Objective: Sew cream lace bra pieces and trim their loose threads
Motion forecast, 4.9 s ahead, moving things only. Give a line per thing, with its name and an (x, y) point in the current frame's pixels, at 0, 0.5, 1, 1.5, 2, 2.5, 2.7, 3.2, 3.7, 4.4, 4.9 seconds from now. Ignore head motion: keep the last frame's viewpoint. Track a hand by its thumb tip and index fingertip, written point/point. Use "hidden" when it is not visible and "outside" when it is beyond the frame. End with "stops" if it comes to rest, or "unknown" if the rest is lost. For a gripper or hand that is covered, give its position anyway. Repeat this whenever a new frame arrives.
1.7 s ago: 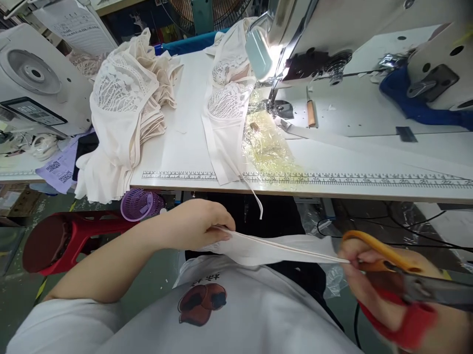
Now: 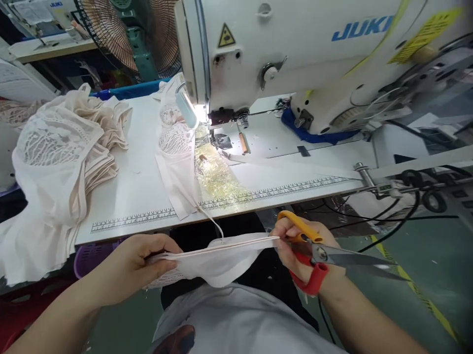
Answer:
scissors with red and orange handles: (319, 254) (331, 234) (261, 263) (265, 275) (291, 269) (329, 261) (248, 293) (247, 267) (256, 264) (269, 260) (272, 266)
cream lace bra: (218, 262) (212, 234) (187, 206) (191, 207) (224, 302) (243, 298) (234, 318) (231, 277) (212, 274) (208, 274) (212, 280)
right hand: (276, 238)/(287, 234) (280, 216)/(293, 213) (264, 241)/(260, 249) (268, 250)/(264, 257) unknown

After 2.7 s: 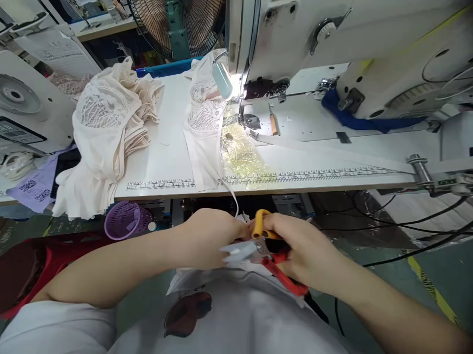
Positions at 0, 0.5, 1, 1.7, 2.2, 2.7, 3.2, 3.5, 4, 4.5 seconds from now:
scissors with red and orange handles: (264, 250) (265, 233) (274, 231) (288, 229) (291, 235) (285, 237) (292, 216) (278, 199) (276, 200) (276, 180)
cream lace bra: (248, 267) (248, 238) (230, 233) (226, 232) (230, 237) (235, 245) (237, 229) (244, 238) (240, 247) (226, 246)
left hand: (236, 248)/(239, 253) (236, 230)/(228, 239) (216, 220)/(219, 226) (202, 225)/(201, 215) (209, 215)/(203, 216) (222, 215)/(218, 193) (237, 218)/(235, 184) (245, 221)/(244, 185) (245, 223)/(245, 200) (243, 222)/(236, 230)
right hand: (263, 251)/(268, 244) (257, 239)/(264, 229) unknown

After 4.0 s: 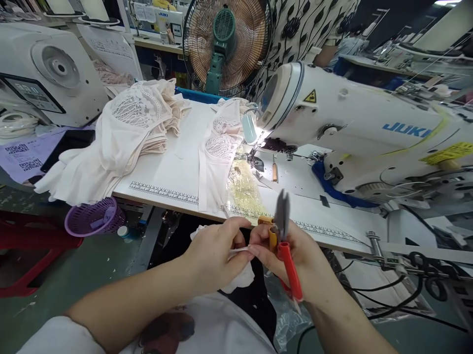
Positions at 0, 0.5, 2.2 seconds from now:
scissors with red and orange handles: (282, 240) (284, 223) (279, 250)
cream lace bra: (240, 275) (228, 270) (233, 253)
left hand: (248, 253)/(250, 231) (248, 251)/(238, 258) (250, 229)/(239, 240)
right hand: (251, 249)/(264, 244) (257, 244)/(258, 237) (257, 257)/(263, 249)

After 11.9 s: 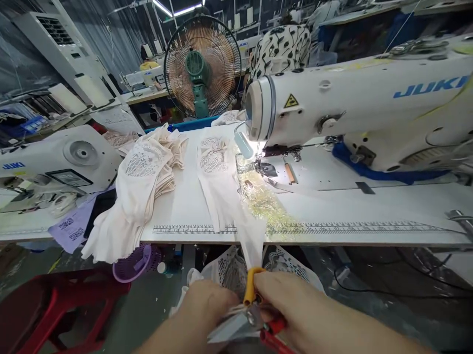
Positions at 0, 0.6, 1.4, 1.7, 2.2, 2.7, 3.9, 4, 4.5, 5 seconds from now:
scissors with red and orange handles: (253, 315) (282, 267) (272, 260) (267, 262) (264, 267) hidden (314, 300) (303, 286) hidden hidden
cream lace bra: (194, 290) (214, 306) (256, 300) (258, 302) (257, 305) (255, 290) (270, 306) (273, 309) (261, 298) (268, 297)
left hand: (245, 319)/(238, 315) (206, 289)/(200, 298) (268, 277)/(262, 281) (272, 283)/(265, 285) (268, 277)/(263, 284) (253, 264)/(247, 282) (271, 285)/(270, 276) (275, 290)/(271, 274) (235, 278)/(237, 282) (251, 294)/(246, 296)
right hand: (276, 320)/(274, 319) (280, 275)/(295, 272) (277, 276)/(287, 268) (280, 277)/(286, 270) (277, 277)/(278, 271) unknown

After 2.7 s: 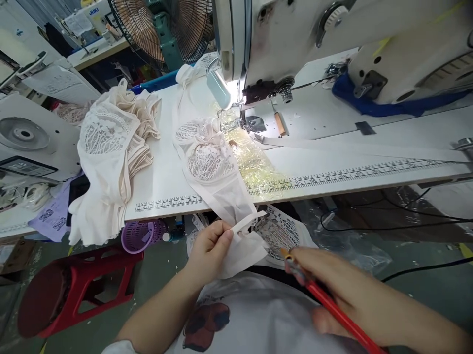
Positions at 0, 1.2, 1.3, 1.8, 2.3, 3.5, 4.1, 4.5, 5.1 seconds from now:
scissors with red and orange handles: hidden (295, 252) (285, 242) hidden hidden (298, 264) (333, 246) (356, 259) (333, 234)
cream lace bra: (238, 251) (253, 263) (256, 265) (246, 255) (252, 253) (255, 268) (289, 270) (290, 274) (287, 259)
left hand: (233, 229)/(230, 246) (252, 246)/(252, 237) (255, 250)/(252, 235) (220, 243)/(223, 245) (236, 254)/(232, 256) (244, 253)/(244, 241) (291, 250)/(285, 215) (290, 245)/(277, 268) (280, 239)/(284, 246)

